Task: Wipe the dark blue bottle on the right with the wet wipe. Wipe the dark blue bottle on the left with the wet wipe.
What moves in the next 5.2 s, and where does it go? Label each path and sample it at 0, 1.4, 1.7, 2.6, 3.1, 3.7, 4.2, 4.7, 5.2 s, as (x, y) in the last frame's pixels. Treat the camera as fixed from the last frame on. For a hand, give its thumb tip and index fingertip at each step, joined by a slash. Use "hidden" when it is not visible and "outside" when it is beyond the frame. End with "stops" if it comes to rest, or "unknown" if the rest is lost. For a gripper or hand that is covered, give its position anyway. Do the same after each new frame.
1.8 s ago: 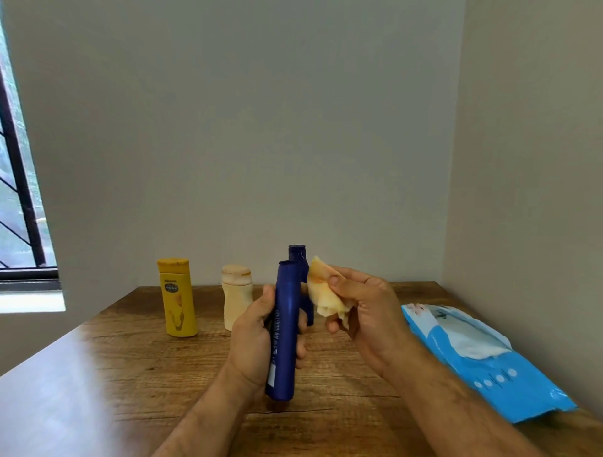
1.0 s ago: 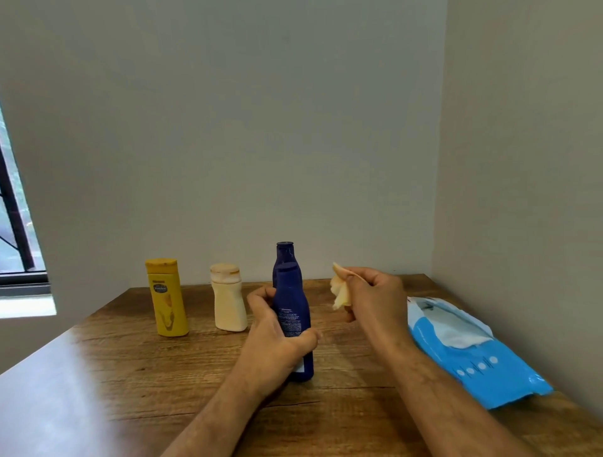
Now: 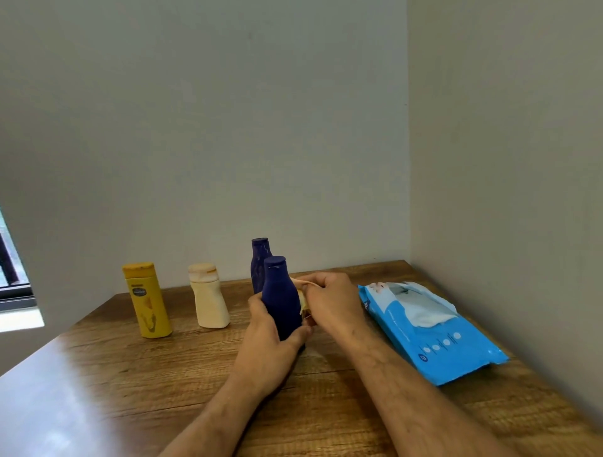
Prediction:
dark blue bottle: (282, 303) (324, 267) (325, 267) (310, 261) stops
dark blue bottle: (259, 269) (259, 269) (259, 269) (259, 269) (263, 263) (253, 307) (262, 305) (258, 308) (244, 296)
crumpled pale yellow wet wipe: (301, 296) (350, 263) (347, 263) (334, 267) (322, 269) (282, 297) (272, 281) (265, 302) (254, 318)
left hand: (310, 327)/(278, 294) (331, 287)/(314, 284) (324, 288)/(310, 284) (286, 276)/(252, 263) (284, 275)/(243, 261) (278, 300)/(264, 283) (238, 275)/(271, 282) (240, 282)/(258, 275) (223, 271)/(242, 264)
right hand: (305, 282)/(294, 277) (362, 259)/(354, 251) (359, 258)/(352, 250) (346, 257)/(339, 250) (333, 258)/(325, 250) (285, 279)/(271, 273) (278, 288)/(265, 269) (273, 305)/(257, 299) (263, 324)/(242, 318)

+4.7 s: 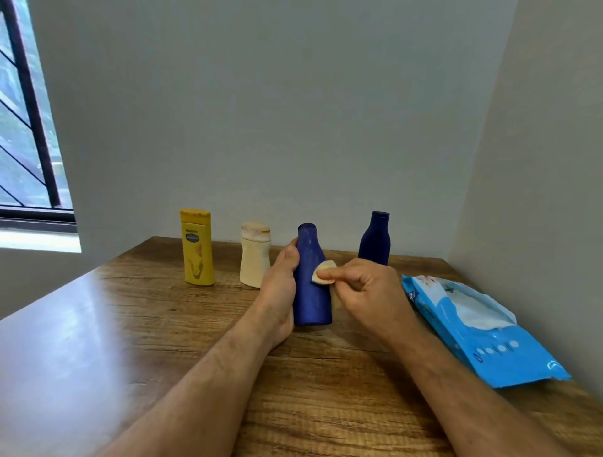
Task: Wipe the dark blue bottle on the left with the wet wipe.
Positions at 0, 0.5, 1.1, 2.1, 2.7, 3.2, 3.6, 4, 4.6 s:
dark blue bottle: (310, 277) (299, 262) (300, 262) (313, 273) (319, 277) (320, 274) (324, 277) (309, 278) (306, 272)
crumpled pale yellow wet wipe: (324, 272) (311, 286) (308, 279) (326, 278) (347, 264) (334, 255) (348, 243) (321, 266) (303, 302)
left hand: (297, 247)/(313, 244) (282, 234)/(299, 231) (285, 234)/(303, 230) (303, 242)/(319, 232) (312, 245)/(326, 236) (318, 244)/(326, 223) (317, 244)/(333, 229) (303, 245)/(322, 236) (295, 243)/(313, 232)
right hand: (331, 277)/(316, 267) (320, 293)/(299, 283) (316, 290)/(296, 278) (338, 264)/(324, 268) (347, 263)/(353, 236) (335, 249)/(336, 233) (349, 241)/(349, 227) (326, 266)/(318, 264) (305, 296)/(294, 292)

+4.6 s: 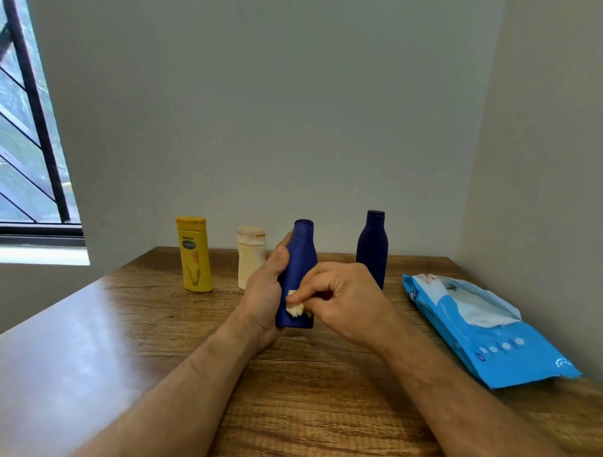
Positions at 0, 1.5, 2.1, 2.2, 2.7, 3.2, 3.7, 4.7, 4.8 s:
dark blue bottle: (299, 274) (297, 271) (288, 265) (288, 263) (288, 263) (292, 263) (275, 257) (319, 276) (319, 272)
crumpled pale yellow wet wipe: (295, 304) (296, 289) (294, 298) (293, 288) (297, 291) (305, 277) (298, 300) (338, 239) (334, 240)
left hand: (287, 245)/(306, 233) (282, 244)/(304, 232) (266, 239)/(286, 226) (265, 238)/(284, 226) (266, 236)/(284, 223) (270, 234)/(287, 224) (250, 231)/(277, 234) (313, 249)/(321, 239) (318, 251)/(320, 236)
right hand: (297, 298)/(285, 294) (301, 283)/(289, 276) (295, 293)/(285, 284) (297, 281)/(287, 271) (299, 287)/(290, 278) (307, 276)/(302, 266) (298, 300)/(294, 295) (337, 233)/(339, 230) (335, 236)/(339, 231)

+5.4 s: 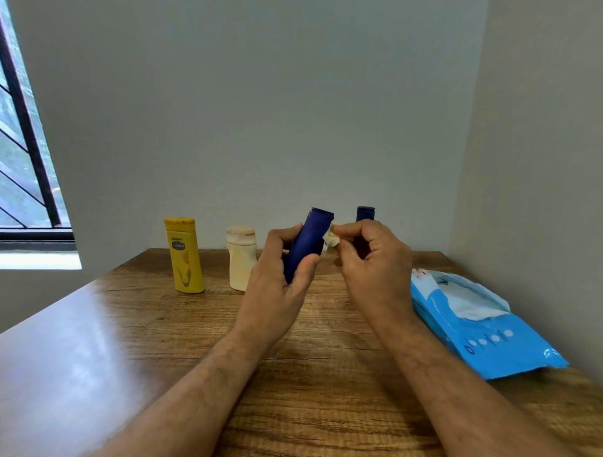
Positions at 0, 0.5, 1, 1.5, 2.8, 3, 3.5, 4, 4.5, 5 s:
dark blue bottle: (304, 251) (305, 251) (295, 273) (297, 270) (295, 264) (271, 251) (275, 250) (301, 266) stops
crumpled pale yellow wet wipe: (331, 237) (320, 234) (318, 250) (311, 253) (295, 261) (285, 288) (292, 281) (307, 249) (315, 240) (319, 241)
left hand: (315, 254)/(304, 228) (317, 257)/(309, 232) (286, 246)/(309, 258) (290, 234)/(322, 249) (275, 234)/(312, 245) (245, 224)/(278, 231) (248, 227)/(283, 234) (285, 236)/(316, 247) (295, 237)/(318, 233) (290, 237)/(317, 239)
right hand: (336, 235)/(333, 223) (327, 235)/(324, 225) (319, 248)/(317, 239) (308, 244)/(308, 236) (294, 259)/(292, 251) (289, 287)/(275, 277) (293, 278)/(284, 270) (315, 247)/(306, 233) (323, 241)/(318, 227) (326, 240)/(320, 227)

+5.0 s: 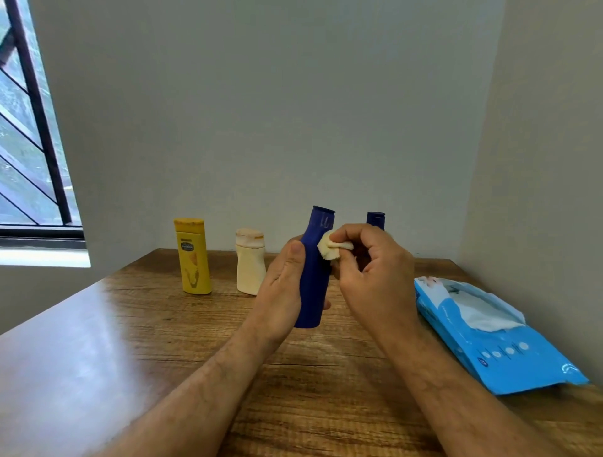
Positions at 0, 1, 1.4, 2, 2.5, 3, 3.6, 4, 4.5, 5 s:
dark blue bottle: (315, 269) (315, 246) (324, 246) (318, 244) (330, 272) (312, 279) (308, 268) (315, 265) (315, 264) (305, 265)
crumpled pale yellow wet wipe: (330, 246) (330, 245) (352, 238) (341, 243) (357, 240) (340, 246) (327, 255) (335, 250) (344, 245) (333, 244)
left hand: (301, 241)/(327, 244) (317, 252)/(317, 229) (326, 256)/(326, 228) (323, 259)/(315, 230) (322, 252)/(333, 238) (344, 288)/(316, 245) (310, 243)/(332, 259) (312, 248)/(307, 232) (323, 286)/(327, 236) (336, 269)/(326, 253)
right hand: (336, 245)/(331, 231) (332, 243)/(332, 234) (350, 229)/(348, 226) (342, 239)/(342, 233) (353, 235)/(348, 230) (338, 240)/(339, 234) (330, 248)/(327, 241) (337, 243)/(336, 239) (344, 241)/(341, 237) (329, 244)/(327, 239)

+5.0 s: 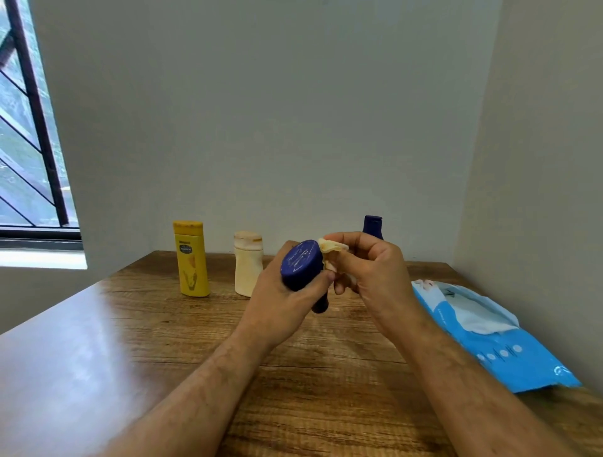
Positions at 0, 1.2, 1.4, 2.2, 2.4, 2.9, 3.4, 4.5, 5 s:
dark blue bottle: (303, 268) (286, 265) (292, 270) (290, 271) (308, 278) (311, 282) (290, 264) (326, 281) (311, 280)
crumpled pale yellow wet wipe: (331, 248) (303, 283) (314, 266) (307, 280) (324, 256) (321, 258) (302, 277) (346, 249) (332, 256)
left hand: (333, 272)/(324, 256) (302, 278)/(296, 251) (299, 285)/(302, 252) (293, 290)/(301, 256) (303, 296)/(313, 256) (305, 298)/(315, 264) (307, 281)/(304, 251) (332, 292)/(350, 254) (337, 296)/(284, 217)
right hand: (327, 248)/(325, 242) (302, 277)/(290, 271) (315, 262)/(306, 253) (303, 273)/(295, 270) (322, 250)/(317, 247) (317, 250)/(314, 245) (297, 270)/(290, 267) (343, 252)/(335, 241) (329, 251)/(323, 245)

